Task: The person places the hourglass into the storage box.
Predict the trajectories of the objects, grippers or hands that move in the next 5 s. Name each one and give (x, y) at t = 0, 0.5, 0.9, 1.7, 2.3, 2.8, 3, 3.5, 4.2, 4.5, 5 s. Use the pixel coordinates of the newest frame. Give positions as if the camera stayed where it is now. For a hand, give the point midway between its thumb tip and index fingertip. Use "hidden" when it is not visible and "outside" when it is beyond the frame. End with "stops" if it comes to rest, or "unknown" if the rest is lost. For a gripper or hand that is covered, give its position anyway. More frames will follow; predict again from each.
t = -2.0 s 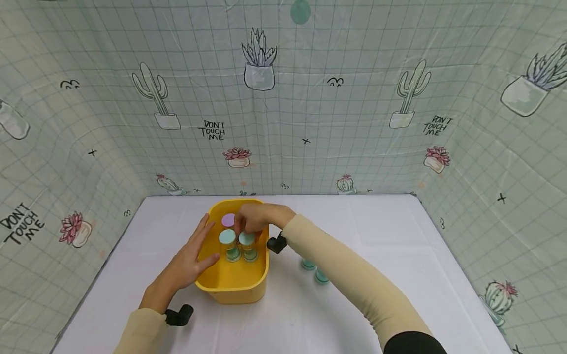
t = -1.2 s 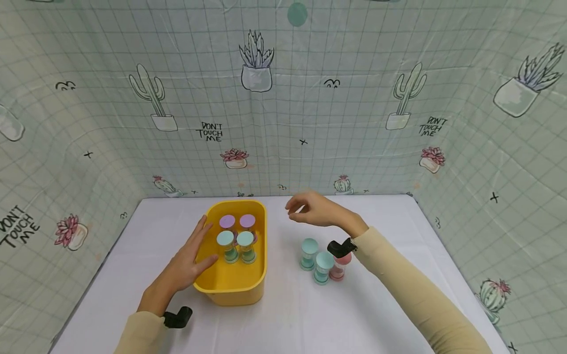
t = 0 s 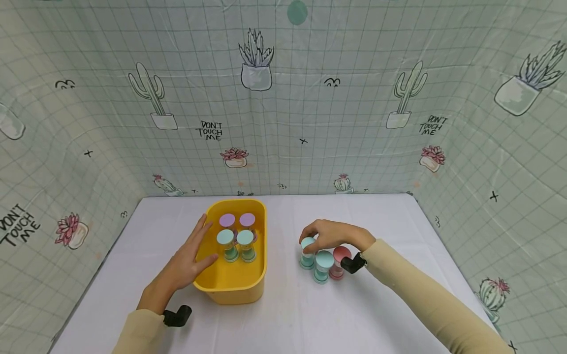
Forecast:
teal hourglass: (307, 253) (306, 252) (295, 243) (270, 231) (241, 241) (232, 255) (231, 259) (229, 264) stops
right hand: (305, 248) (302, 247) (291, 238) (259, 224) (236, 236) (227, 251) (226, 255) (222, 260) (221, 261) (224, 253) (262, 220)

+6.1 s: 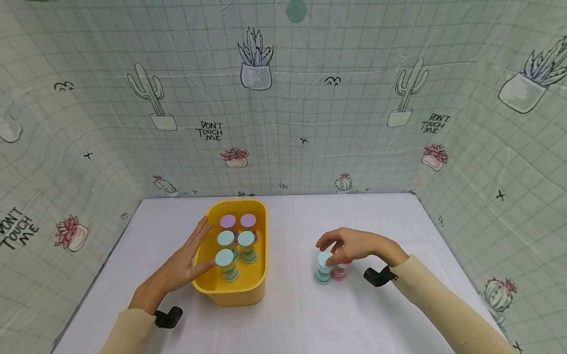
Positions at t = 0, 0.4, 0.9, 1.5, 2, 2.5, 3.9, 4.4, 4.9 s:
teal hourglass: (324, 267) (325, 267) (325, 267) (311, 259) (297, 242) (278, 222) (246, 258) (246, 264) (246, 264)
right hand: (324, 255) (325, 258) (325, 262) (312, 253) (296, 237) (276, 216) (241, 253) (245, 261) (245, 262)

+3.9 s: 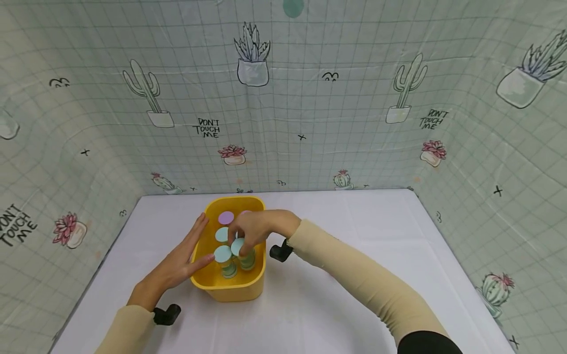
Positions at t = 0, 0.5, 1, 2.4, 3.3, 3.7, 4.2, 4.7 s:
right hand: (239, 250) (243, 258) (243, 259) (240, 247) (270, 213) (317, 220) (339, 236) (342, 249)

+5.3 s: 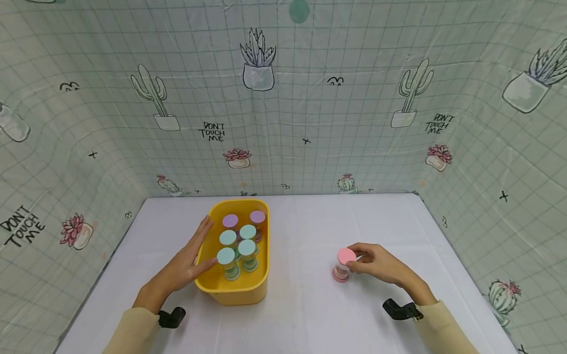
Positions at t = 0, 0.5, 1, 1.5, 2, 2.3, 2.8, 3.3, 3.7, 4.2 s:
pink hourglass: (344, 265) (341, 265) (324, 251) (293, 234) (261, 248) (251, 259) (252, 270) (248, 274) stops
right hand: (346, 258) (342, 256) (324, 238) (293, 222) (257, 233) (246, 242) (244, 257) (243, 265) (241, 270) (241, 270)

